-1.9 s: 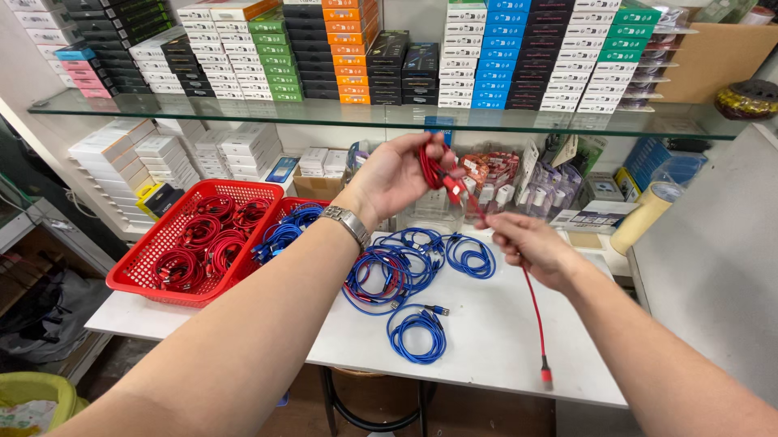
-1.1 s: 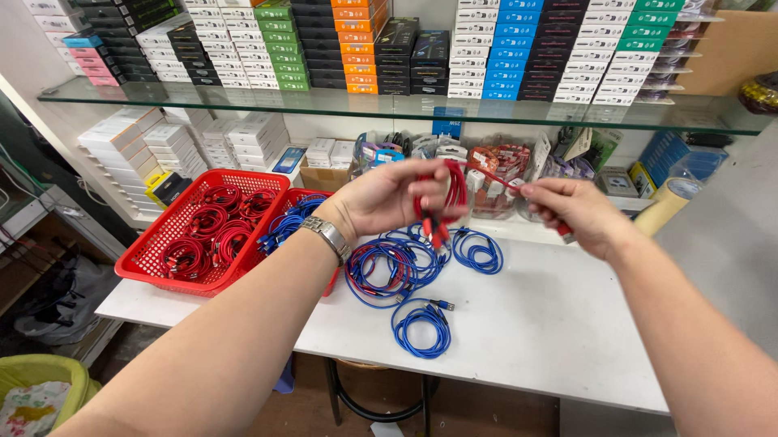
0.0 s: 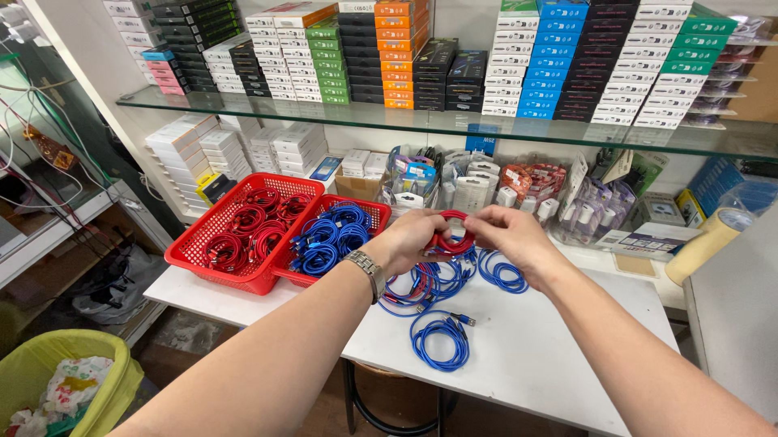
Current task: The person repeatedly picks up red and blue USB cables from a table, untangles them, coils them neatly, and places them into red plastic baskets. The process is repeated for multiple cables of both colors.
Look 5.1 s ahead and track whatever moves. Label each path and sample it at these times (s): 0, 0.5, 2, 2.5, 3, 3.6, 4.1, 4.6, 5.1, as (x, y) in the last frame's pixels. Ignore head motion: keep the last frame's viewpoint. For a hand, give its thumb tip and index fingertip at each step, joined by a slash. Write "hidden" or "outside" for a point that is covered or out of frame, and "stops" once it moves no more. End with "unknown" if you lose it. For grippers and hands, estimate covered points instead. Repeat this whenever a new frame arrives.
red USB cable: (452, 232) (456, 231) (267, 241) (275, 238) (275, 246) stops
blue USB cable: (440, 340) (440, 340) (440, 340) (440, 340) (440, 340) (439, 344) (475, 245) (619, 187) (493, 199)
left hand: (446, 228)/(452, 226) (455, 222)/(452, 214) (251, 234)/(259, 230) (247, 251)/(249, 249) (328, 198)/(329, 202) (428, 281)/(428, 286) (443, 235)/(457, 256) (440, 230)/(430, 234) (479, 185)/(478, 184)
right hand: (466, 224)/(465, 225) (466, 224)/(469, 219) (271, 240)/(282, 226) (265, 259)/(266, 267) (340, 216)/(343, 215) (450, 339)/(447, 318) (493, 222)/(496, 222) (641, 163)/(639, 160) (559, 191)/(559, 187)

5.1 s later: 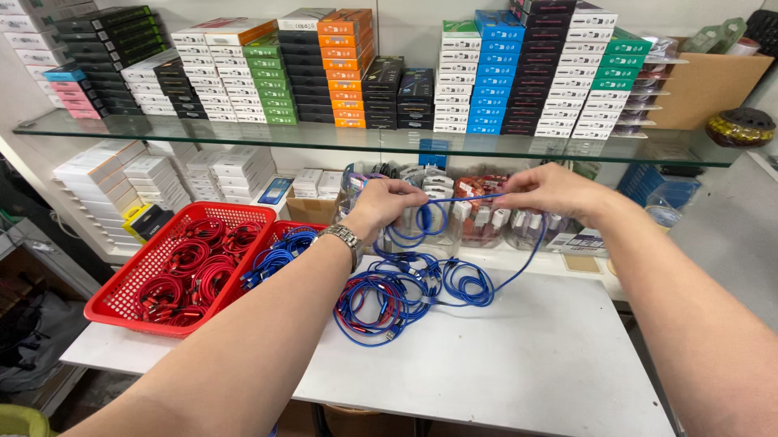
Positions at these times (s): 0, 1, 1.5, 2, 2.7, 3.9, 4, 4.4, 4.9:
blue USB cable: (438, 212) (405, 225) (392, 258) (411, 239) (445, 188) (438, 193) (415, 181) (368, 217) (376, 215)
left hand: (423, 200)/(422, 199) (327, 178)/(343, 191) (362, 161)/(389, 166) (327, 214)/(315, 224) (357, 191)/(341, 205) (367, 201)/(366, 223) (348, 171)/(368, 184) (361, 181)/(380, 187) (379, 166)/(396, 169)
right hand: (499, 201)/(499, 197) (484, 271)/(487, 285) (391, 260)/(392, 264) (446, 235)/(458, 241) (511, 221)/(502, 234) (490, 184)/(486, 189) (481, 198)/(477, 200) (438, 249)/(432, 250) (377, 305)/(371, 316)

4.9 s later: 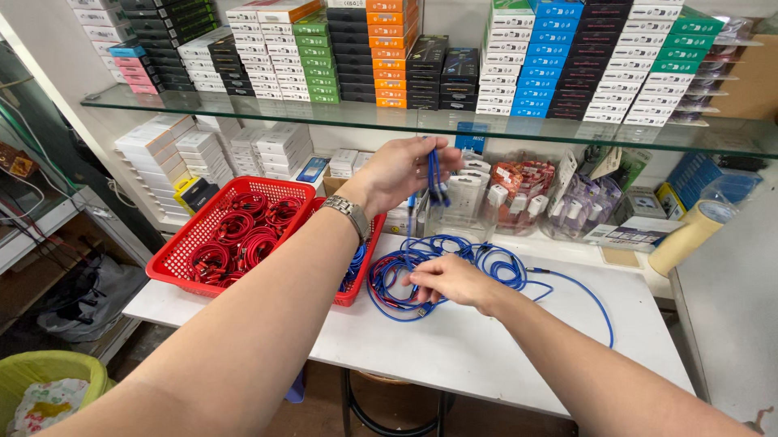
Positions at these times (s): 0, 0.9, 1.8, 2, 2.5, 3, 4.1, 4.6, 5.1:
blue USB cable: (434, 180) (431, 199) (434, 223) (439, 214) (470, 223) (435, 200) (416, 182) (485, 182) (455, 245)
left hand: (429, 138)/(446, 143) (449, 166)/(452, 176) (409, 156)/(407, 147) (423, 213)/(419, 195) (437, 247)/(429, 263) (431, 166)/(444, 173) (428, 185)/(417, 173) (466, 143)/(477, 159) (477, 219)/(463, 249)
right hand: (416, 277)/(409, 287) (451, 248)/(435, 262) (490, 275)/(474, 277) (536, 241)/(516, 237) (608, 162)/(600, 160) (517, 233)/(511, 236) (469, 240)/(458, 251) (513, 223)/(501, 229) (495, 230)/(487, 241)

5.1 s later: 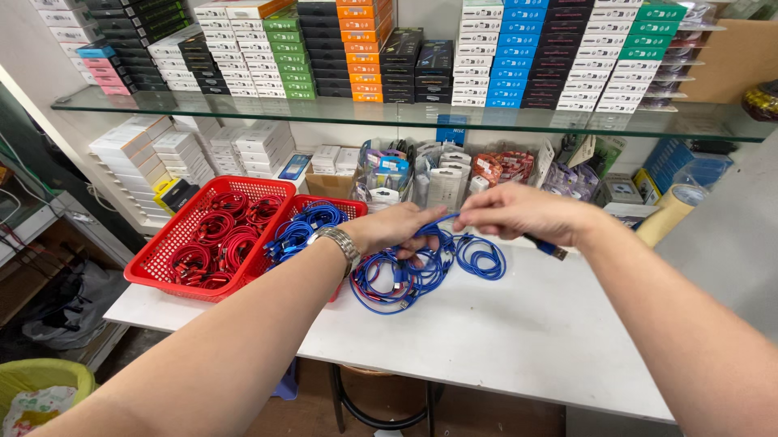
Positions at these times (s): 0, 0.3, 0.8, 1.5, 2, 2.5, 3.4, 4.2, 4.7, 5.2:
blue USB cable: (425, 237) (447, 192) (385, 196) (383, 227) (347, 222) (316, 214) (335, 209) (340, 214) stops
blue USB cable: (428, 261) (428, 261) (428, 261) (428, 261) (428, 261) (428, 261) (428, 261) (422, 238) (523, 165) (509, 169)
left hand: (446, 210)/(435, 241) (430, 156)/(435, 172) (393, 182)/(401, 190) (383, 195)/(391, 206) (339, 220)/(335, 209) (296, 213)/(294, 203) (332, 213)/(327, 194) (399, 245)/(392, 225) (463, 215)/(462, 227) (445, 203)/(429, 214)
right hand: (462, 220)/(456, 231) (482, 195)/(477, 193) (393, 230)/(389, 215) (389, 216)/(382, 212) (362, 220)/(359, 214) (330, 213)/(334, 208) (346, 215)/(365, 191) (422, 249)/(429, 248) (562, 132)/(548, 149) (574, 182)/(569, 198)

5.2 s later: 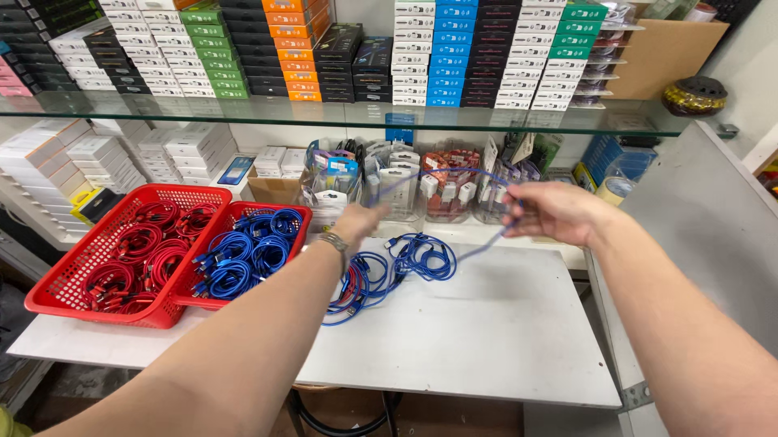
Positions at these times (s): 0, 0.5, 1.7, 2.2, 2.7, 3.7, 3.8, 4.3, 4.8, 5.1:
blue USB cable: (450, 172) (481, 170) (439, 181) (412, 222) (404, 194) (311, 216) (309, 218) (362, 206) (375, 220) (385, 215)
left hand: (389, 208)/(375, 219) (407, 214)/(412, 230) (365, 196)/(373, 213) (362, 189)/(374, 198) (344, 212)/(348, 234) (295, 150)/(323, 152) (310, 170)/(333, 172) (349, 202)/(363, 233) (366, 225)/(384, 244) (365, 174)/(400, 192)
right hand: (509, 186)/(505, 201) (612, 163)/(595, 169) (533, 154)/(526, 164) (497, 276)/(518, 250) (468, 186)/(450, 192) (373, 309)/(373, 321) (330, 328)/(331, 347) (407, 175)/(406, 181) (419, 161)/(419, 161) (432, 159)/(431, 162)

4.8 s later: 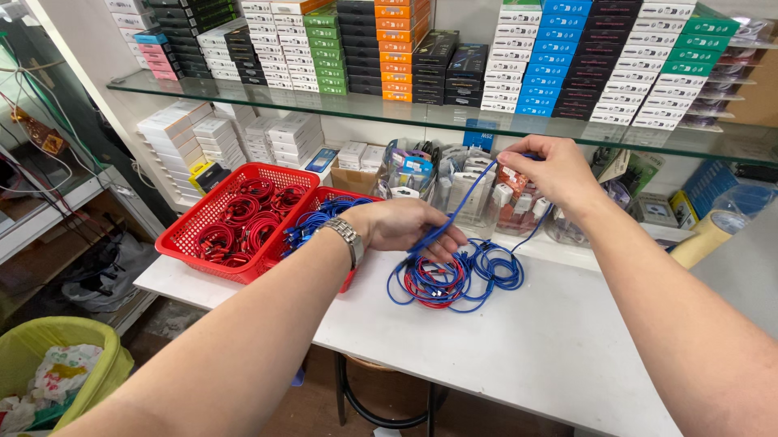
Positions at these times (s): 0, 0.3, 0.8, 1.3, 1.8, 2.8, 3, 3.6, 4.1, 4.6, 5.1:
blue USB cable: (456, 212) (468, 208) (404, 180) (458, 196) (453, 175) (522, 226) (553, 226) (608, 216) (511, 209) (415, 171) (370, 205)
left hand: (448, 215)/(462, 236) (462, 164)/(494, 185) (427, 178)/(435, 186) (444, 154)/(450, 168) (434, 137)/(440, 150) (525, 202)/(536, 210) (558, 203)/(569, 212) (589, 198)/(601, 203) (481, 171)/(492, 174) (392, 136)/(397, 137) (368, 172)/(378, 170)
right hand: (507, 162)/(506, 163) (520, 161)/(517, 165) (441, 239)/(433, 258) (515, 185)/(502, 189) (497, 241)/(494, 247) (632, 226)/(623, 239) (670, 226)/(656, 237) (731, 190)/(720, 207) (561, 208)/(556, 217) (436, 219)/(427, 230) (388, 274)/(387, 281)

